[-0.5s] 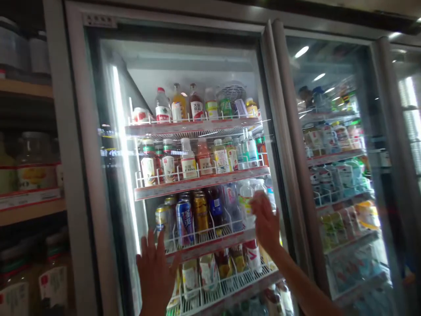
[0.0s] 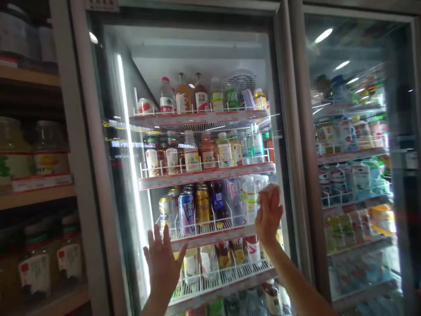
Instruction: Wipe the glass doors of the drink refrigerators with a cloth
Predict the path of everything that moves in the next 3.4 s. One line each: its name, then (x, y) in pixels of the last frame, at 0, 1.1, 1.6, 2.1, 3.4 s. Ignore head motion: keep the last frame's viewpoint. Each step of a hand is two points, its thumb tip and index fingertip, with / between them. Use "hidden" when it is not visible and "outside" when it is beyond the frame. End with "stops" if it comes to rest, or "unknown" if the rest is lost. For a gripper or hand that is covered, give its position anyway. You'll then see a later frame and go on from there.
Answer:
small whitish cloth: (269, 194) (168, 209) (134, 241) (123, 216) (184, 165)
left hand: (182, 242)/(165, 227) (144, 281)/(135, 261) (134, 278)/(118, 261) (123, 262)/(102, 245) (156, 191)/(139, 173)
right hand: (255, 214)/(253, 198) (171, 239)/(158, 232) (147, 245)/(130, 241) (133, 229)/(116, 225) (199, 173)/(190, 160)

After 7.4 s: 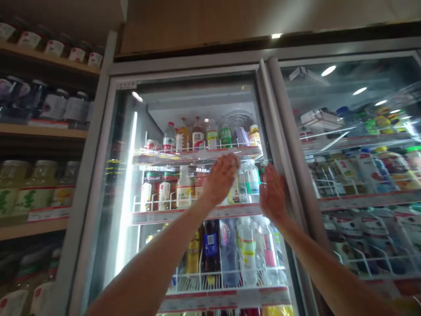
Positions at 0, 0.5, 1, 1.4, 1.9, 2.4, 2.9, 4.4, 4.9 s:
small whitish cloth: (232, 162) (257, 202) (240, 198) (187, 183) (196, 240) (182, 289) hidden hidden hidden
left hand: (224, 176)/(229, 167) (245, 202)/(257, 197) (236, 222)/(247, 215) (196, 213)/(205, 203) (181, 254)/(192, 246) (162, 280)/(175, 275) unknown
right hand: (259, 186)/(264, 168) (269, 190)/(274, 169) (271, 212)/(267, 190) (240, 220)/(234, 202) (236, 228)/(228, 212) stops

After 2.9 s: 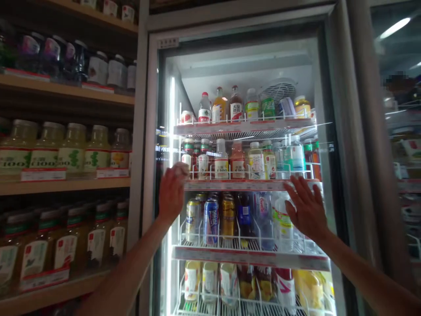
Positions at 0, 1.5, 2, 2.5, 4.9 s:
small whitish cloth: hidden hidden hidden (242, 112) (193, 165)
right hand: (285, 201)/(285, 184) (290, 201)/(282, 185) (286, 200)/(280, 184) (290, 201)/(282, 184) (295, 199)/(295, 181)

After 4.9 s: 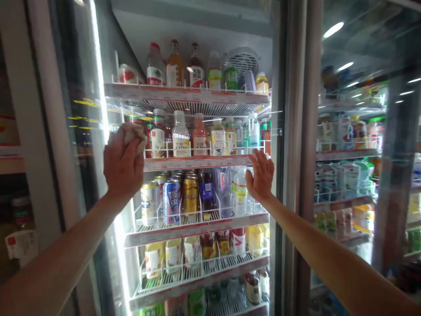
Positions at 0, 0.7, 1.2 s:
small whitish cloth: (133, 136) (172, 145) (197, 172)
left hand: (160, 166)/(165, 149) (179, 172)/(188, 158) (184, 187)/(196, 176)

